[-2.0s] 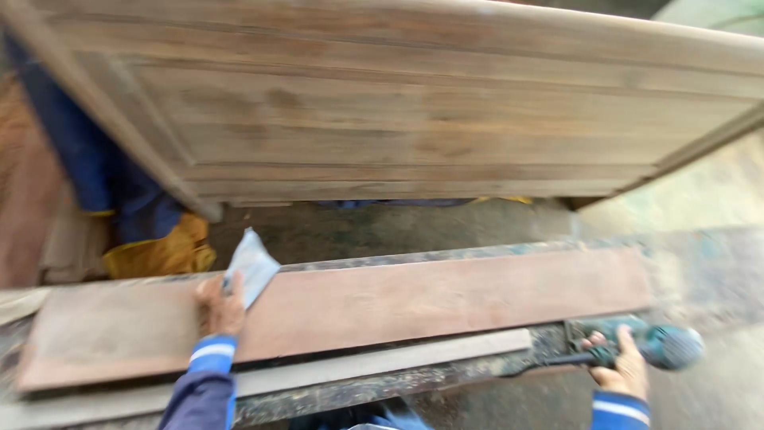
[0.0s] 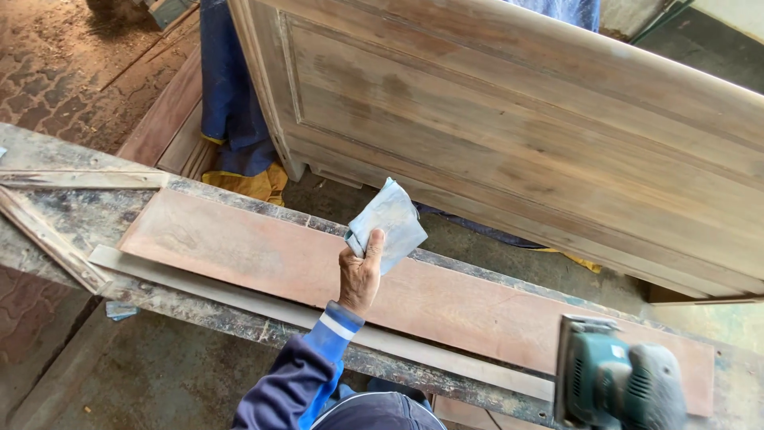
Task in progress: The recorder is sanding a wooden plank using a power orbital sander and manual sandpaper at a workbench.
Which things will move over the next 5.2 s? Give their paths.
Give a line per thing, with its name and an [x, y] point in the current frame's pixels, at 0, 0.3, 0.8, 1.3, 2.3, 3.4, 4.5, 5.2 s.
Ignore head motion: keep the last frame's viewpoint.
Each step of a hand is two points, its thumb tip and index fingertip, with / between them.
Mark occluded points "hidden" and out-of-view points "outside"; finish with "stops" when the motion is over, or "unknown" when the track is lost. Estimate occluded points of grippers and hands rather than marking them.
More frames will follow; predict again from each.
teal power orbital sander: [615, 380] [539, 339] [498, 314] [458, 300] [376, 290] [290, 237] [163, 191] [169, 193]
folded pale blue sandpaper sheets: [388, 225] [317, 248] [313, 256] [489, 245] [385, 222] [280, 168] [148, 127] [153, 128]
left hand: [370, 234]/[382, 243] [307, 261]/[322, 265] [302, 266]/[313, 276] [479, 246]/[480, 238] [372, 221]/[375, 220] [265, 169]/[273, 169] [127, 127]/[152, 145] [135, 129]/[159, 145]
right hand: [603, 392]/[619, 377] [558, 376]/[564, 358] [512, 360]/[527, 367] [467, 333]/[479, 337] [397, 322]/[406, 314] [313, 263]/[325, 259] [178, 213]/[191, 204] [182, 218]/[195, 210]

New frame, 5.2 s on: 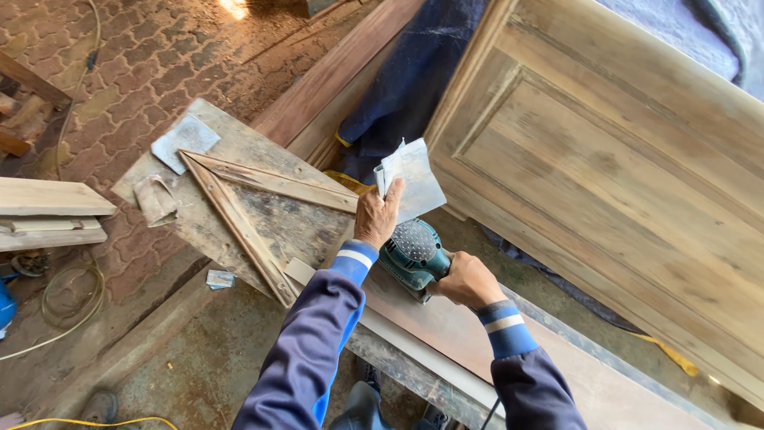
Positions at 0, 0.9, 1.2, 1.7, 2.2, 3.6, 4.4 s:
teal power orbital sander: [413, 253] [655, 425] outside outside outside [487, 358] [374, 277]
folded pale blue sandpaper sheets: [409, 179] [686, 357] [757, 429] outside [672, 421] [474, 285] [356, 205]
left hand: [401, 180]/[399, 193] [682, 354]/[659, 351] [749, 425]/[726, 417] outside [663, 422]/[645, 420] [463, 293]/[462, 302] [346, 210]/[351, 221]
right hand: [430, 289]/[433, 277] outside outside outside outside [509, 392]/[510, 373] [398, 309]/[403, 296]

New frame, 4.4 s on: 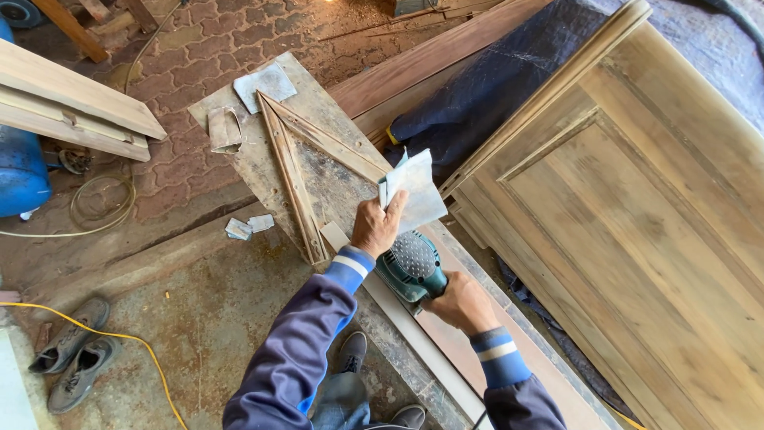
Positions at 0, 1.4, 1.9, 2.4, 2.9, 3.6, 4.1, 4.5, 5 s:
teal power orbital sander: [409, 265] [392, 233] [403, 239] [442, 226] [401, 241] [479, 359] outside [517, 384] [456, 261]
folded pale blue sandpaper sheets: [413, 191] [393, 161] [407, 168] [458, 154] [402, 169] [491, 286] [579, 375] [557, 328] [475, 191]
left hand: [403, 193]/[402, 205] [384, 162]/[383, 175] [396, 170]/[393, 191] [449, 152]/[444, 158] [393, 172]/[392, 192] [480, 288]/[475, 300] [566, 371]/[556, 374] [548, 324]/[539, 327] [464, 190]/[453, 218]
right hand: [424, 303]/[430, 292] [405, 272]/[413, 261] [413, 278]/[422, 268] [452, 263]/[466, 266] [417, 282]/[424, 270] [488, 399]/[493, 380] outside [520, 429]/[530, 417] [463, 298]/[472, 295]

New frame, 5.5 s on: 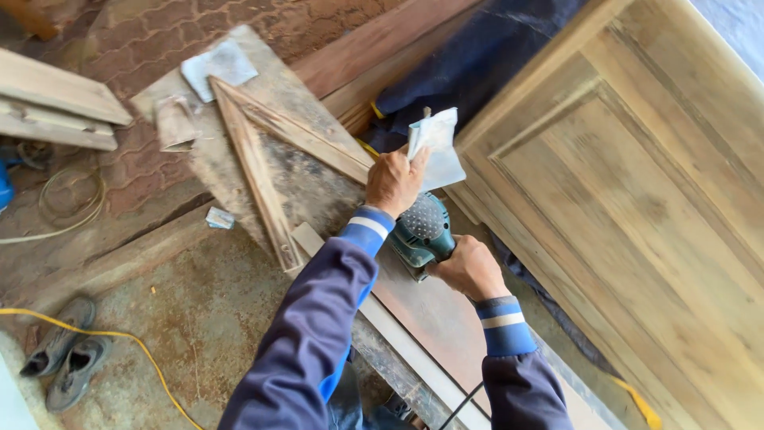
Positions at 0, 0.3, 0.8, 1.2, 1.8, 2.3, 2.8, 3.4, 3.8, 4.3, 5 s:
teal power orbital sander: [419, 229] [491, 289] outside outside outside outside outside outside outside outside outside
folded pale blue sandpaper sheets: [436, 149] [517, 208] [706, 402] outside outside outside [693, 429] [647, 401] outside outside outside
left hand: [431, 148]/[423, 157] [515, 209]/[501, 214] [696, 396]/[677, 390] outside outside outside [685, 427]/[666, 419] [644, 404]/[624, 395] outside outside outside
right hand: [429, 267]/[442, 263] [500, 333]/[510, 324] outside outside outside outside outside outside outside outside outside

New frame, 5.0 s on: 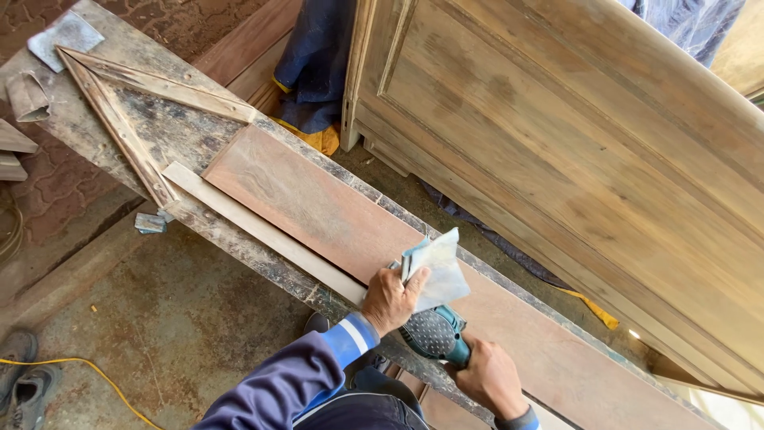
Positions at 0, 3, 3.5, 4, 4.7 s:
teal power orbital sander: [432, 333] [356, 183] [274, 139] [254, 138] [234, 166]
folded pale blue sandpaper sheets: [436, 270] [360, 122] [272, 67] [250, 65] [226, 96]
left hand: [425, 270]/[423, 277] [346, 122]/[346, 151] [261, 64]/[270, 87] [239, 64]/[248, 79] [214, 97]/[223, 118]

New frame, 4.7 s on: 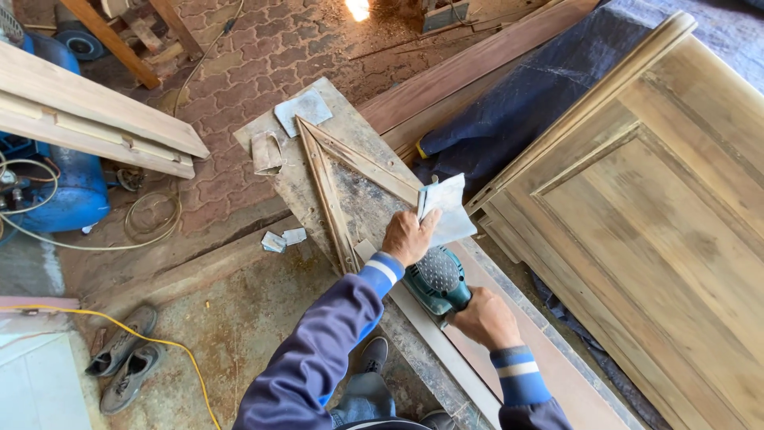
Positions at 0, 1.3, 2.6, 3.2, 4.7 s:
teal power orbital sander: [434, 279] [504, 370] outside [524, 316] [542, 347]
folded pale blue sandpaper sheets: [445, 210] [518, 298] [682, 399] [538, 245] [573, 278]
left hand: [437, 212]/[431, 226] [513, 300]/[505, 291] [677, 395]/[655, 393] [533, 244]/[515, 262] [568, 274]/[548, 282]
right hand: [451, 317]/[459, 306] [519, 406]/[530, 394] unknown

